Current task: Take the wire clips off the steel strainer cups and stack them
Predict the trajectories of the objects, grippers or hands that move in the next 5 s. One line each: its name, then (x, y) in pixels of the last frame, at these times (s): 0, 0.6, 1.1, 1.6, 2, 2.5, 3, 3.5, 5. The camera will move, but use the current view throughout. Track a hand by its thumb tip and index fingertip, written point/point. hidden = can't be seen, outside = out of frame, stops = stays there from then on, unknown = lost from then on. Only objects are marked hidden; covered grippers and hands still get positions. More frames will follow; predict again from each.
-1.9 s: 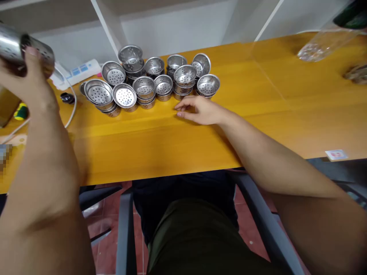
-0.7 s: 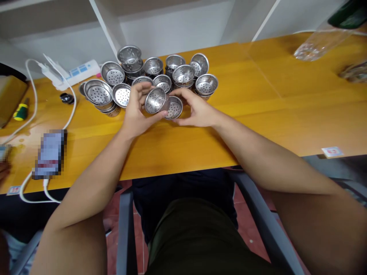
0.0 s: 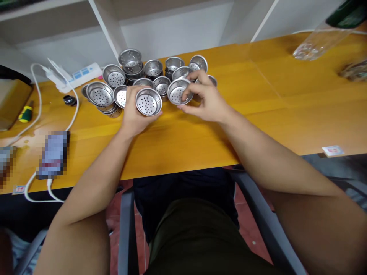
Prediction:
perforated steel strainer cup: (149, 102) (145, 102) (140, 100) (154, 105) (159, 110) (160, 110) (159, 108) (160, 109) (158, 113)
perforated steel strainer cup: (179, 92) (175, 104) (177, 97) stops
thin wire clip: hidden hidden hidden hidden hidden hidden hidden (165, 113) (256, 100)
left hand: (163, 115)/(148, 90) (158, 117)/(146, 95) (152, 112)/(140, 93) (164, 121)/(152, 95) (166, 126)/(161, 100) (166, 125)/(165, 102) (171, 123)/(162, 99) (172, 123)/(163, 101) (161, 125)/(157, 103)
right hand: (174, 110)/(177, 100) (173, 115)/(174, 105) (173, 109)/(175, 97) (168, 113)/(156, 108) (166, 125)/(164, 121) (166, 120)/(168, 117) (164, 119)/(170, 117) (162, 118)/(169, 116) (245, 84)/(240, 81)

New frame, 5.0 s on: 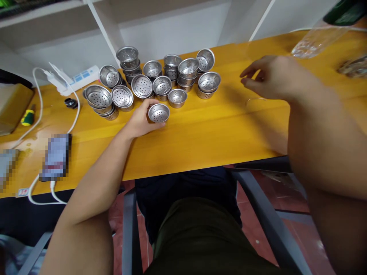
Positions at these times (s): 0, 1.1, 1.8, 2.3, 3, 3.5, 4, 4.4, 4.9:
perforated steel strainer cup: (177, 98) (166, 104) (165, 105) (154, 109) (155, 107) (157, 114) stops
perforated steel strainer cup: (209, 82) (209, 82) (209, 82) (209, 82) (209, 82) (204, 82) (167, 100) (155, 111) (162, 106)
thin wire clip: hidden hidden (172, 109) (208, 102) (231, 110) stops
left hand: (162, 125)/(158, 104) (169, 126)/(161, 90) (172, 120)/(166, 93) (158, 119)/(154, 97) (159, 119)/(154, 95) (161, 115)/(155, 92) (175, 126)/(168, 89) (172, 123)/(169, 94) (172, 124)/(166, 94)
right hand: (244, 83)/(240, 80) (173, 119)/(174, 115) (160, 113)/(175, 109) (205, 105)/(210, 105) (217, 87)/(212, 82) (197, 96)/(204, 96) (171, 118)/(183, 104) (171, 117)/(179, 115) (162, 117)/(177, 110)

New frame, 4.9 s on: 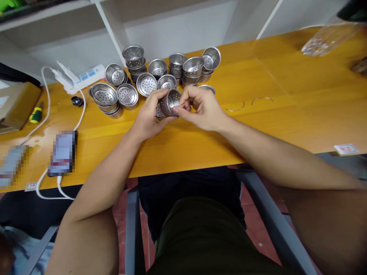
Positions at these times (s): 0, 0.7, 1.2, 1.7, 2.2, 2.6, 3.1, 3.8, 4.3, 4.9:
perforated steel strainer cup: (159, 112) (159, 112) (159, 112) (159, 112) (159, 112) (159, 112) (159, 112) (159, 112) (159, 112) (168, 109)
perforated steel strainer cup: (170, 102) (159, 100) (159, 101) (161, 97) (161, 97) (161, 97) (161, 97) (161, 97) (161, 97) (167, 105)
perforated steel strainer cup: (207, 89) (207, 89) (207, 89) (199, 95) (193, 87) (174, 107) (172, 105) (158, 92) (159, 92) (164, 91)
thin wire clip: (179, 106) (233, 98) hidden hidden hidden (233, 101) stops
thin wire clip: hidden hidden hidden hidden hidden hidden (180, 107) (205, 97) (214, 101) (217, 100)
left hand: (176, 123)/(170, 92) (165, 117)/(154, 90) (164, 115)/(155, 89) (167, 118)/(153, 85) (172, 116)/(162, 82) (180, 128)/(177, 95) (178, 125)/(174, 94) (166, 114)/(148, 82) (162, 110)/(151, 89) (165, 107)/(158, 90)
right hand: (167, 115)/(182, 108) (237, 96)/(235, 99) (212, 90)/(212, 86) (196, 107)/(201, 107) (187, 108)/(201, 98) (177, 120)/(189, 119) (171, 116)/(183, 115) (204, 93)/(209, 99) (213, 101)/(219, 100) (167, 107)/(160, 96)

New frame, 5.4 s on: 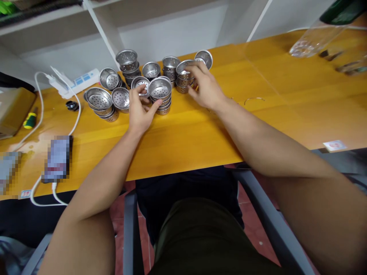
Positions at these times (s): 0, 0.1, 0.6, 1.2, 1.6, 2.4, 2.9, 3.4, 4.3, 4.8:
perforated steel strainer cup: (163, 112) (164, 111) (175, 105) (175, 105) (175, 105) (175, 105) (175, 105) (175, 105) (166, 118) hidden
perforated steel strainer cup: (163, 108) (164, 107) (175, 101) (175, 101) (175, 101) (175, 101) (175, 101) (175, 101) (165, 114) hidden
perforated steel strainer cup: (163, 103) (164, 101) (175, 96) (175, 96) (175, 96) (175, 96) (175, 96) (175, 96) (165, 109) hidden
perforated steel strainer cup: (159, 89) (159, 88) (173, 83) (173, 83) (173, 83) (173, 83) (173, 83) (173, 83) (165, 103) (166, 108)
perforated steel strainer cup: (185, 69) (185, 68) (192, 75) (158, 101) (161, 104) (161, 105) (143, 88) (140, 86) (157, 93) (163, 97)
thin wire clip: hidden hidden hidden hidden (167, 109) (189, 95) (209, 107) (200, 109) hidden hidden
left hand: (160, 102)/(145, 87) (160, 104)/(146, 94) (169, 115)/(167, 108) (169, 116)/(158, 87) (168, 119)/(162, 91) (171, 123)/(159, 92) (153, 109)/(134, 83) (152, 106)/(132, 80) (159, 113)/(150, 87) (175, 123)/(166, 96)
right hand: (179, 90)/(176, 69) (179, 92)/(178, 74) (183, 89)/(191, 88) (164, 122)/(154, 115) (166, 122)/(164, 118) (192, 86)/(195, 97) (196, 102)/(200, 92) (187, 102)/(192, 96) (163, 115)/(155, 84) (158, 116)/(156, 97)

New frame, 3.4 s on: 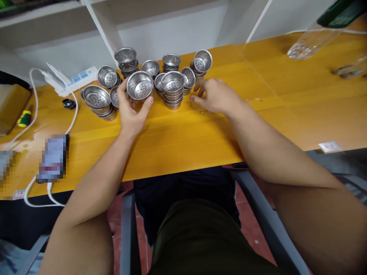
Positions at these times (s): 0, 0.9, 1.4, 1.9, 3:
perforated steel strainer cup: (174, 105) (165, 119) hidden hidden hidden
perforated steel strainer cup: (174, 101) (165, 114) hidden hidden hidden
perforated steel strainer cup: (173, 95) (164, 110) hidden hidden hidden
perforated steel strainer cup: (173, 82) (165, 104) (165, 108) (165, 107) (165, 112)
perforated steel strainer cup: (139, 86) (157, 93) (163, 97) (165, 96) (164, 101)
left hand: (151, 107)/(131, 79) (158, 113)/(149, 87) (175, 123)/(165, 97) (176, 124)/(170, 98) (176, 123)/(170, 98)
right hand: (186, 103)/(191, 96) (162, 115)/(154, 84) (157, 117)/(156, 97) (157, 116)/(146, 97) (158, 124)/(144, 96)

